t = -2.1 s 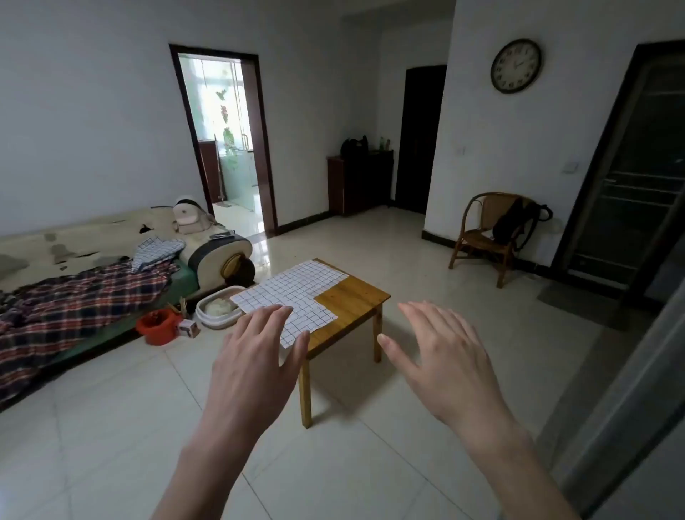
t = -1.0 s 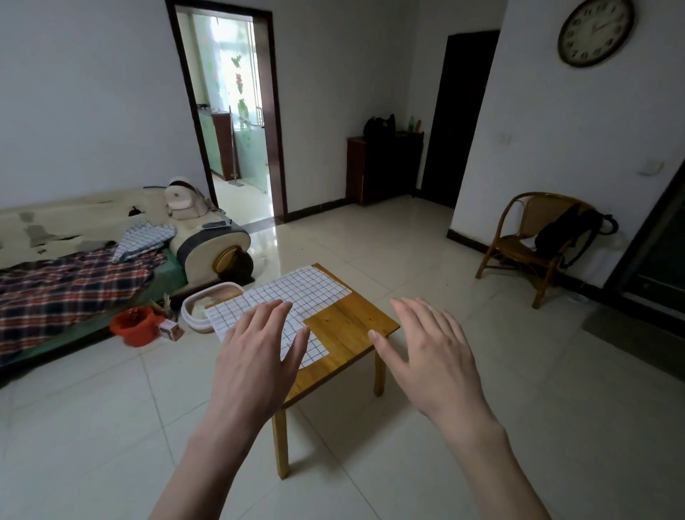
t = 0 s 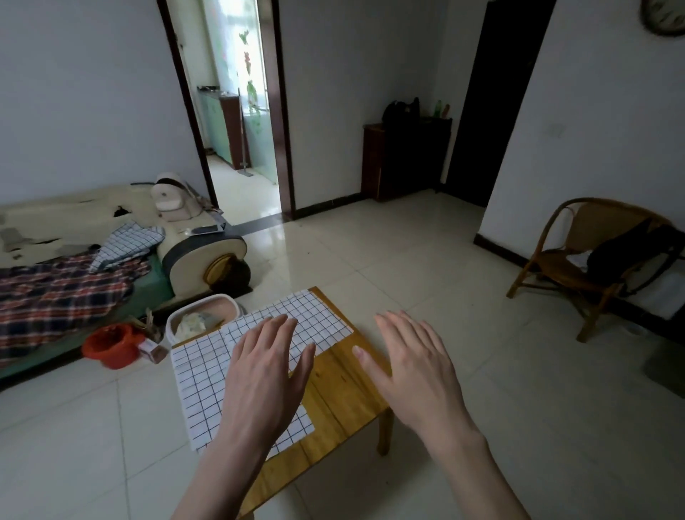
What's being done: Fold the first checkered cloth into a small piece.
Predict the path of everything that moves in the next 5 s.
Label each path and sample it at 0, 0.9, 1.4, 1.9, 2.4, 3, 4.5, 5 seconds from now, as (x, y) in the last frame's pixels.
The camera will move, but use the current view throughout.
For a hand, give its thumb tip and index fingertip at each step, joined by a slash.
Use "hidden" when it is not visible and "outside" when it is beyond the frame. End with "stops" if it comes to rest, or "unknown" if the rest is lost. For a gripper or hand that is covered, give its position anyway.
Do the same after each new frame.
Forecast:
white checkered cloth: (307, 323) (307, 323) (307, 323) (307, 323) (307, 323) (289, 331) (311, 342) (309, 349)
left hand: (314, 345)/(293, 323) (320, 284)/(298, 276) (291, 272)/(276, 268) (284, 282)/(271, 281) (287, 314)/(277, 312) (301, 346)/(294, 344) (298, 356)/(289, 353) (293, 355)/(287, 352)
right hand: (360, 344)/(376, 315) (357, 260)/(354, 247) (325, 257)/(328, 249) (316, 269)/(318, 260) (308, 306)/(307, 298) (308, 350)/(307, 343) (317, 357)/(316, 350) (319, 343)/(313, 333)

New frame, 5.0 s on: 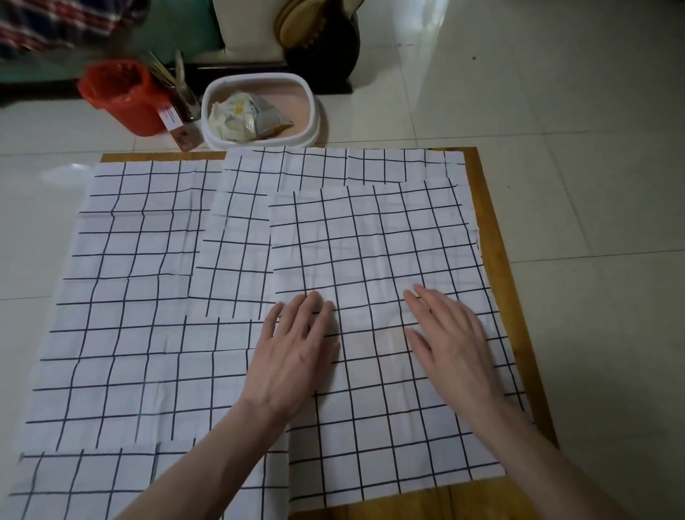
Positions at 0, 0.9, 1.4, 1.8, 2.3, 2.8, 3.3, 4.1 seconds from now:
white checkered cloth: (380, 327) (377, 287) (409, 247) (365, 309) (361, 322) stops
left hand: (330, 337)/(323, 306) (287, 251)/(293, 248) (271, 288)/(279, 271) (251, 395)/(269, 370) (274, 420)/(277, 397) (351, 462)/(336, 395) (328, 463)/(309, 399) (322, 465)/(300, 400)
right hand: (412, 330)/(410, 293) (450, 253)/(441, 240) (490, 303)/(474, 285) (486, 404)/(451, 354) (456, 397)/(451, 360) (344, 459)/(354, 392) (376, 457)/(385, 393) (445, 416)/(463, 372)

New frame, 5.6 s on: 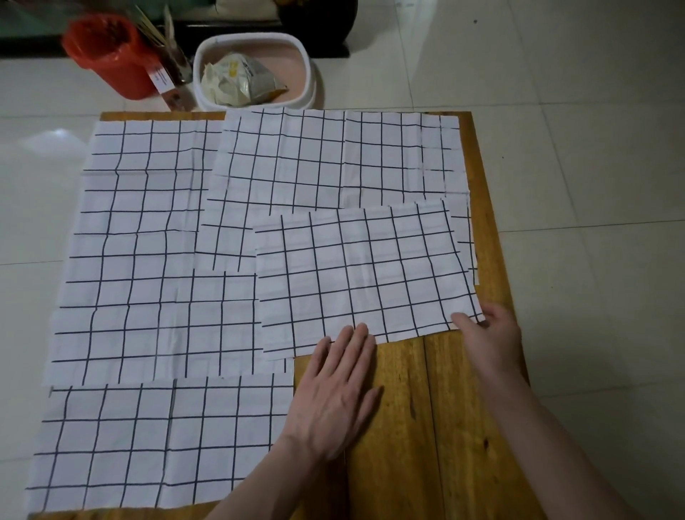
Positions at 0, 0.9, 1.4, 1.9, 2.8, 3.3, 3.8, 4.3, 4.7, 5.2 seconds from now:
white checkered cloth: (364, 277) (359, 274) (340, 277) (338, 273) (355, 274) (362, 283) (366, 290) (362, 294) stops
left hand: (376, 385)/(365, 337) (367, 357)/(350, 309) (314, 354)/(286, 306) (300, 364)/(296, 320) (333, 350)/(320, 317) (338, 371)/(324, 324) (335, 383)/(327, 336) (331, 389)/(323, 343) (348, 390)/(340, 341) (349, 397)/(339, 344)
right hand: (453, 314)/(477, 295) (389, 314)/(396, 272) (310, 331)/(308, 294) (315, 320)/(310, 286) (383, 320)/(384, 292) (360, 357)/(357, 320) (347, 374)/(354, 327) (356, 374)/(364, 328) (346, 386)/(353, 337) (391, 380)/(405, 330)

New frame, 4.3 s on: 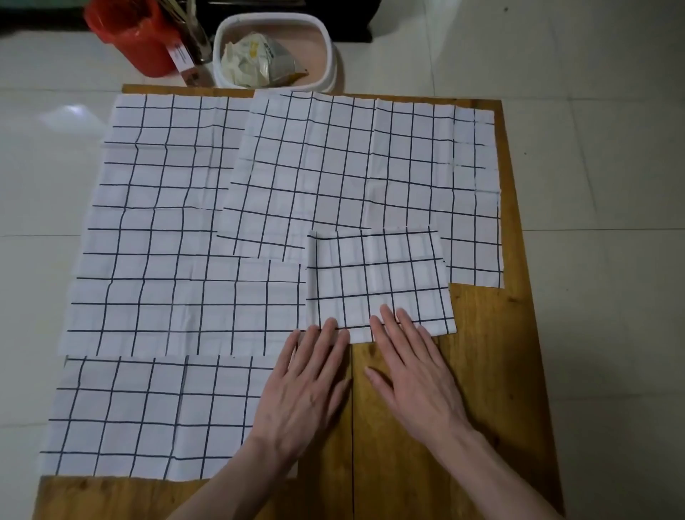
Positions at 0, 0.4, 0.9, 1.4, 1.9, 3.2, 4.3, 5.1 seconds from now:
left hand: (342, 376)/(336, 330) (360, 378)/(353, 329) (360, 385)/(352, 332) (367, 389)/(355, 331) (382, 401)/(373, 342) (373, 372)/(359, 328) (354, 378)/(353, 339) (349, 341)/(341, 297)
right hand: (368, 363)/(378, 317) (358, 374)/(367, 325) (404, 371)/(420, 322) (417, 362)/(428, 319) (434, 327)/(468, 309) (395, 336)/(403, 301) (384, 321)/(375, 291) (392, 338)/(402, 305)

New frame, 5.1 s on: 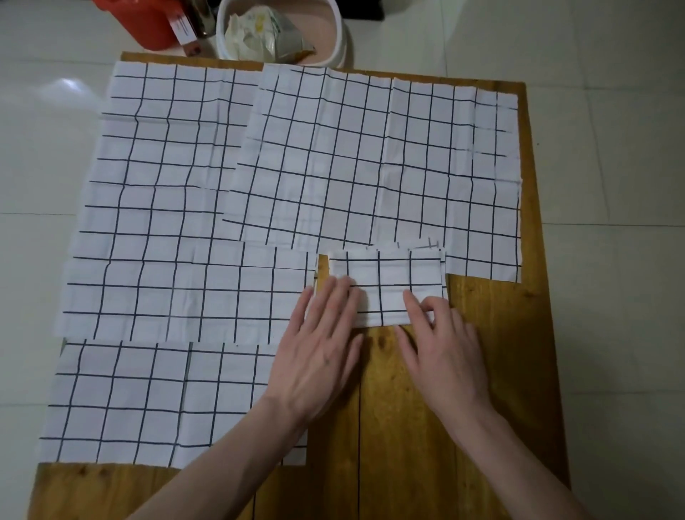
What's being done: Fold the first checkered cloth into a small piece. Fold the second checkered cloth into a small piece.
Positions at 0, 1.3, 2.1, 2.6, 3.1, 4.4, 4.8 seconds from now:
white checkered cloth: (387, 286) (384, 286) (389, 325) (412, 374) (460, 428) (525, 465) (516, 368)
left hand: (360, 333)/(352, 286) (362, 369)/(347, 319) (374, 358)/(361, 321) (386, 401)/(387, 355) (433, 440)/(424, 382) (479, 453)/(463, 391) (400, 342)/(379, 298)
right hand: (403, 330)/(414, 297) (419, 355)/(423, 312) (405, 307)/(416, 276) (413, 368)/(423, 324) (448, 425)/(450, 374) (504, 438)/(506, 386) (463, 357)/(466, 310)

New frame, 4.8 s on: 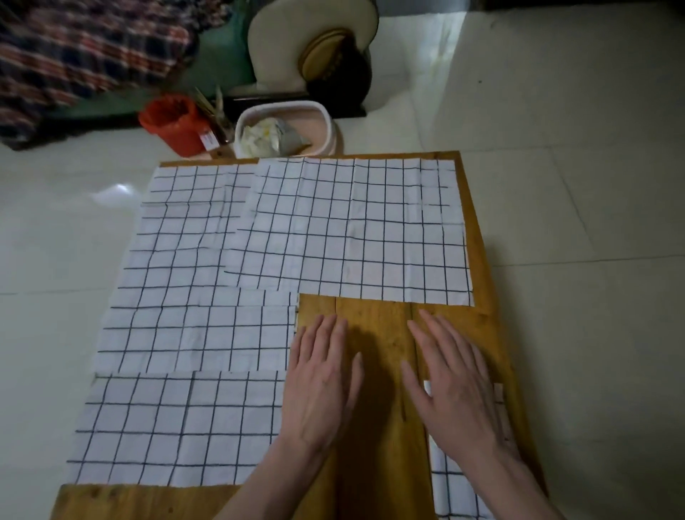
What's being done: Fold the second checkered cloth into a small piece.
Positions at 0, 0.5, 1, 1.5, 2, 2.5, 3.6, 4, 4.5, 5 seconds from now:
white checkered cloth: (351, 225) (349, 229) (355, 233) (377, 242) (384, 263) (387, 269) (389, 174) (379, 243) stops
left hand: (358, 354)/(342, 321) (331, 289)/(326, 262) (344, 291)/(342, 272) (332, 273)/(326, 253) (317, 266)/(324, 237) (329, 254)/(335, 246) (293, 169)/(310, 153) (285, 294)/(316, 266) (349, 325)/(350, 284) (344, 331)/(340, 294)
right hand: (407, 360)/(412, 324) (358, 286)/(373, 264) (367, 282)/(375, 259) (347, 310)/(363, 285) (376, 267)/(378, 249) (405, 250)/(402, 242) (476, 172)/(467, 159) (456, 307)/(441, 279) (368, 315)/(376, 287) (350, 328)/(361, 293)

